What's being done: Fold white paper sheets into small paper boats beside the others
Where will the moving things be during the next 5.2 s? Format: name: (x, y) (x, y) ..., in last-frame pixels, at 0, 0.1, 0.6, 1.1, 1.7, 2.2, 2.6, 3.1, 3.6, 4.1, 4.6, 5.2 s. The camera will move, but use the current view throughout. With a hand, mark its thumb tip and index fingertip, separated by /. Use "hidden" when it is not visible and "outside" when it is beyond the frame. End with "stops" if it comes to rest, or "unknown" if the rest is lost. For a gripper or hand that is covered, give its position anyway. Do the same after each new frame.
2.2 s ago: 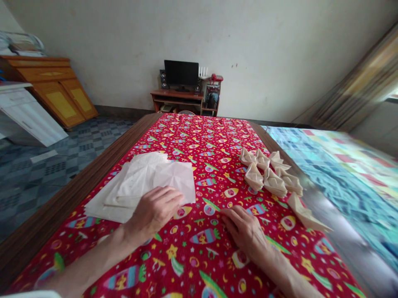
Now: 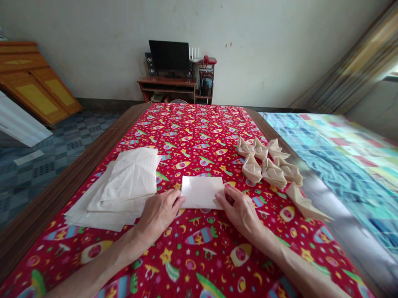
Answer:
white creased paper sheet: (202, 192) (203, 192) (201, 190) (204, 189) (202, 189) (201, 189) (201, 188) (202, 190) (201, 191) (202, 188) (196, 195) (203, 207)
left hand: (182, 197)/(178, 202) (183, 197)/(178, 201) (181, 193)/(177, 199) (193, 195)/(198, 182) (204, 219)/(212, 200) (204, 219)/(212, 203) (205, 220)/(213, 205) (196, 220)/(206, 204) (177, 219)/(188, 204) (190, 205)/(195, 196) (179, 195)/(192, 187) (190, 219)/(198, 217)
right hand: (218, 195)/(225, 205) (217, 196)/(225, 207) (217, 192)/(225, 202) (216, 192)/(224, 202) (217, 191)/(224, 201) (217, 191)/(224, 200) (213, 211)/(204, 198) (212, 235)/(210, 205) (222, 225)/(217, 206) (200, 208)/(196, 204) (209, 204)/(200, 202) (222, 219)/(217, 217)

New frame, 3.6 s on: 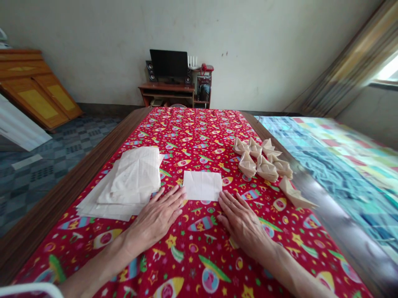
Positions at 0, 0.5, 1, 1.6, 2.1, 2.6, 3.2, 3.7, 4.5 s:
white creased paper sheet: (202, 185) (203, 183) (198, 188) (204, 199) (205, 191) stops
left hand: (180, 211)/(190, 197) (192, 198)/(196, 190) (181, 190)/(194, 182) (193, 210)/(199, 208) (194, 194)/(191, 202) (195, 190)/(188, 196) (204, 200)/(213, 195) (208, 211)/(216, 196) (186, 210)/(196, 198)
right hand: (221, 215)/(217, 198) (201, 200)/(197, 198) (209, 196)/(201, 195) (221, 209)/(216, 208) (218, 199)/(224, 209) (217, 193)/(223, 201) (217, 193)/(224, 201) (220, 204)/(213, 196) (224, 216)/(217, 202)

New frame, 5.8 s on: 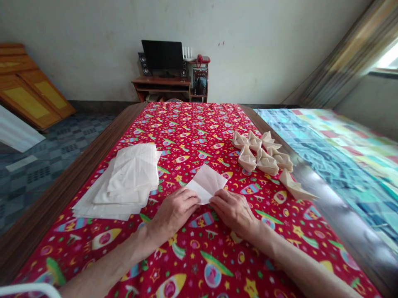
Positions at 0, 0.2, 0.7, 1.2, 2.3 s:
left hand: (199, 203)/(202, 203) (198, 198)/(197, 202) (198, 194)/(192, 199) (198, 193)/(192, 198) (198, 204)/(210, 195)
right hand: (213, 202)/(213, 205) (218, 201)/(216, 201) (219, 212)/(211, 200) (220, 210)/(211, 199) (216, 209)/(211, 203)

